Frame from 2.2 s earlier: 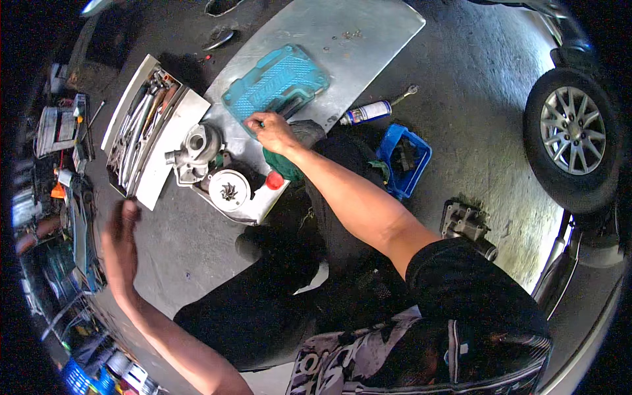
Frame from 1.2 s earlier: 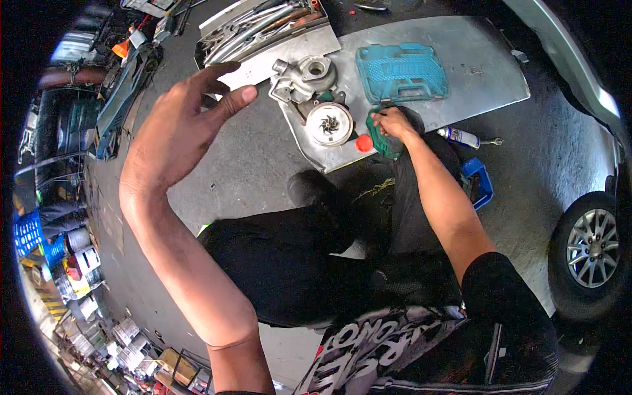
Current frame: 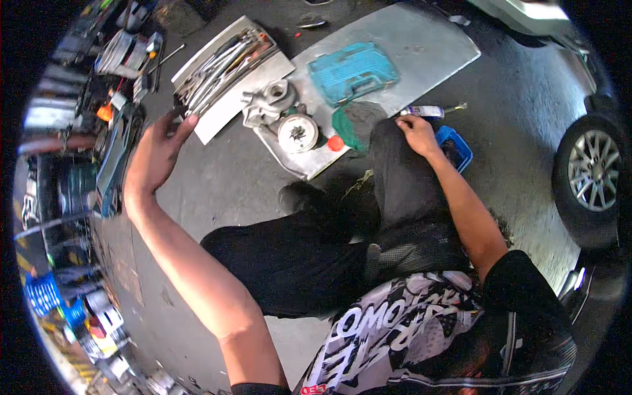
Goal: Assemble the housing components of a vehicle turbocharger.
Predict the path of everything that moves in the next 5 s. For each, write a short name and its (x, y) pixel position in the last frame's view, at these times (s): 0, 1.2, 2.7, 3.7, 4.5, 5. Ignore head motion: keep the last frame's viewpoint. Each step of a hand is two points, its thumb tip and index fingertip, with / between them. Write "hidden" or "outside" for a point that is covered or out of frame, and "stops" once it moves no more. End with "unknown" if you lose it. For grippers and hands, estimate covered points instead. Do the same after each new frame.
small dark metal part: (449, 152) (449, 152) (451, 154) (469, 150) (464, 149) (449, 150)
left hand: (194, 118)/(176, 117) (194, 113)/(185, 111) stops
right hand: (398, 122)/(399, 119) (464, 147)/(463, 151) (455, 163)/(465, 154) (482, 150)/(470, 150) (471, 145)/(466, 144) (447, 162)/(458, 153)

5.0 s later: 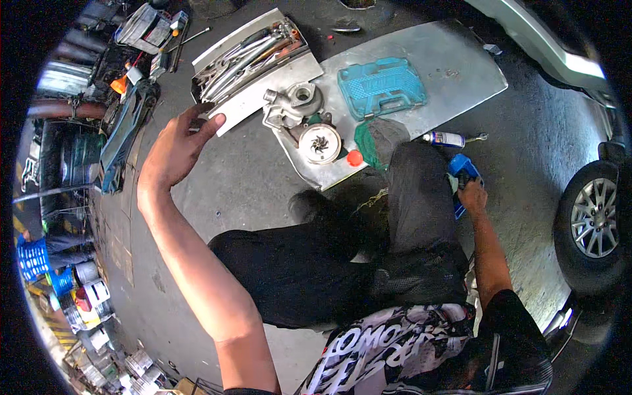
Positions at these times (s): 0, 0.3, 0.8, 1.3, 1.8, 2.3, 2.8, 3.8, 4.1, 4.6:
silver aluminium compressor housing: (294, 105) (294, 105) (294, 105) (290, 100) (344, 58) (401, 93) (388, 103) (272, 72) (257, 103) (252, 124)
left hand: (227, 116)/(206, 108) (229, 111)/(209, 105) (238, 109)/(219, 107) (226, 117)/(209, 113) (236, 106)/(224, 98) (331, 100)/(309, 76) (352, 74)/(323, 51) (301, 107)/(272, 90) (224, 118)/(234, 104) (205, 145)/(239, 113)
right hand: (460, 191)/(471, 184) (461, 162)/(469, 163) (310, 102)/(296, 81) (313, 98)/(300, 82) (386, 68)/(359, 57) (433, 105)/(401, 85) (432, 107)/(389, 84) (320, 100)/(320, 61) (334, 81)/(322, 66) (308, 152)/(309, 119)

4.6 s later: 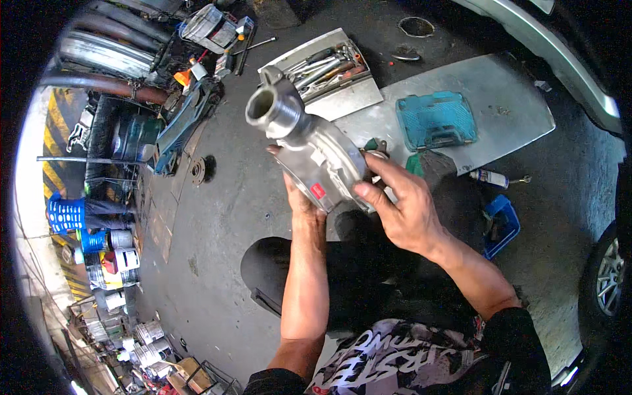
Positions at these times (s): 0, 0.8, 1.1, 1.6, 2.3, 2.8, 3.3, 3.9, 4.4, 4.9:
silver aluminium compressor housing: (316, 150) (286, 154) (286, 161) (255, 183) (337, 160) (366, 158) (373, 133) (296, 143) (357, 102) (260, 114)
left hand: (271, 159)/(304, 135) (298, 157)/(324, 122) (279, 162)/(318, 137) (277, 156)/(314, 137) (299, 159)/(318, 154) (334, 155)/(340, 160) (350, 128)/(354, 137) (291, 135)/(305, 129) (355, 115)/(328, 102) (235, 136)/(253, 109)
right hand: (360, 186)/(365, 156) (318, 241)/(302, 206) (310, 239)/(290, 212) (309, 241)/(287, 211) (348, 186)/(347, 164) (376, 166)/(366, 164) (411, 136)/(390, 135) (388, 121)/(369, 118) (396, 103)/(363, 96) (399, 92)/(391, 96)

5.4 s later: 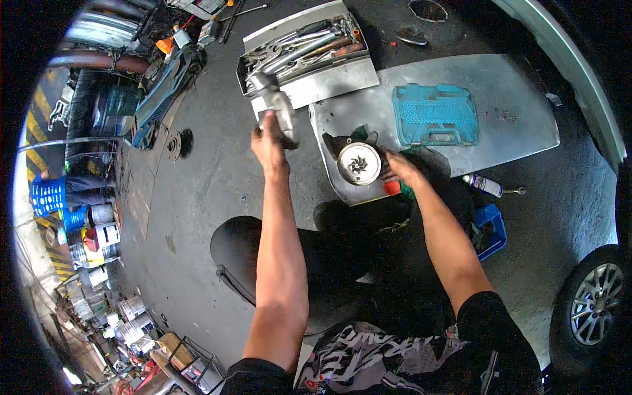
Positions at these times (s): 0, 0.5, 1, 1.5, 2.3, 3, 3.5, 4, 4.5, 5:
silver aluminium compressor housing: (278, 112) (349, 89) (348, 104) (348, 104) (348, 104) (348, 104) (352, 97) (351, 95) (242, 85) (142, 368)
dark turbine housing with impeller core: (358, 161) (356, 165) (358, 164) (355, 164) (391, 184) (413, 182) (433, 174) (433, 170) (476, 169) (495, 333)
left hand: (268, 111)/(270, 114) (347, 108)/(330, 81) (323, 121)/(315, 123) (327, 138)/(338, 146) (361, 132)/(377, 147) (356, 123)/(359, 139) (359, 120)/(327, 100) (352, 104)/(326, 97) (200, 114)/(255, 76) (144, 368)/(140, 266)
right hand: (384, 149)/(382, 154) (380, 156)/(376, 160) (383, 140)/(379, 144) (374, 140)/(375, 148) (417, 146)/(396, 146) (419, 160)/(398, 155) (439, 160)/(419, 152) (437, 158)/(423, 150) (494, 156)/(474, 126) (536, 264)/(529, 239)

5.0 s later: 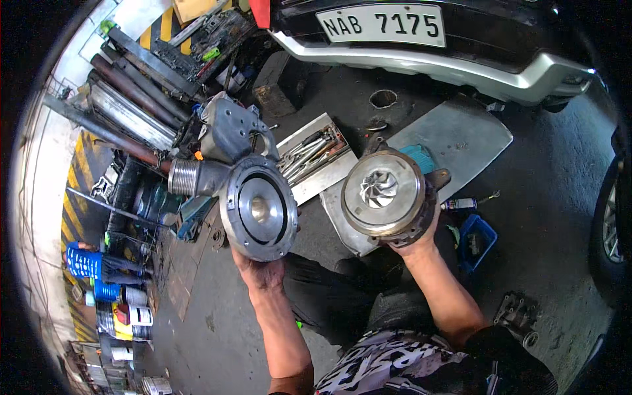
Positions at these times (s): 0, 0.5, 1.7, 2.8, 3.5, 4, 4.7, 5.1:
silver aluminium compressor housing: (249, 196) (200, 155) (235, 152) (237, 155) (264, 151) (266, 148) (274, 149) (265, 148)
dark turbine housing with impeller core: (389, 195) (379, 159) (378, 188) (373, 193) (380, 199) (370, 205) stops
left hand: (228, 233)/(246, 199) (179, 197)/(212, 156) (201, 175)/(220, 140) (190, 180)/(211, 143) (215, 176)/(244, 130) (242, 157)/(267, 132) (271, 164)/(275, 132) (248, 168)/(259, 125)
right hand: (425, 178)/(395, 163) (444, 160)/(393, 127) (451, 201)/(420, 158) (454, 202)/(429, 144) (444, 215)/(436, 136) (424, 220)/(425, 146) (418, 211)/(422, 143) (419, 211)/(418, 143)

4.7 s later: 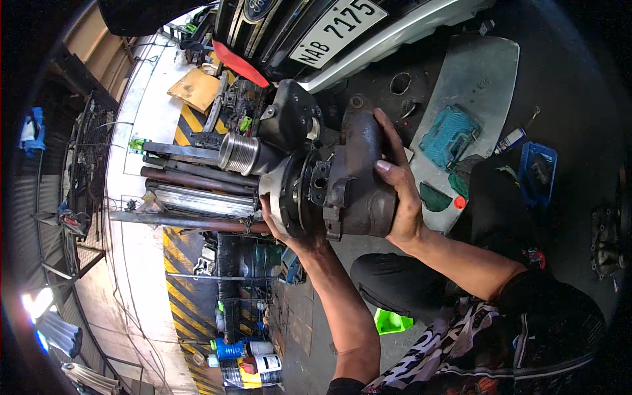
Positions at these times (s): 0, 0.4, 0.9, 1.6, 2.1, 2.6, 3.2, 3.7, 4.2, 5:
silver aluminium compressor housing: (282, 178) (279, 179) (282, 177) (283, 172) (284, 174) (275, 183) (276, 186) (277, 192) (276, 191) (285, 186)
dark turbine housing with impeller core: (354, 181) (351, 182) (354, 177) (359, 174) (362, 174) (355, 179) (355, 180) (352, 183) (352, 189) (366, 183)
left hand: (288, 187)/(283, 167) (275, 196)/(273, 167) (273, 199)/(275, 172) (287, 203)/(267, 175) (262, 207)/(267, 173) (258, 201)/(264, 170) (248, 206)/(267, 171) (260, 208)/(266, 174) (259, 201)/(267, 175) (174, 221)/(195, 170)
right hand: (387, 167)/(378, 114) (386, 166)/(375, 117) (390, 164)/(381, 111) (395, 161)/(383, 105) (397, 160)/(383, 106) (383, 182)/(381, 110) (383, 187)/(382, 115) (381, 183)/(374, 118) (380, 188)/(378, 121) (406, 161)/(379, 103)

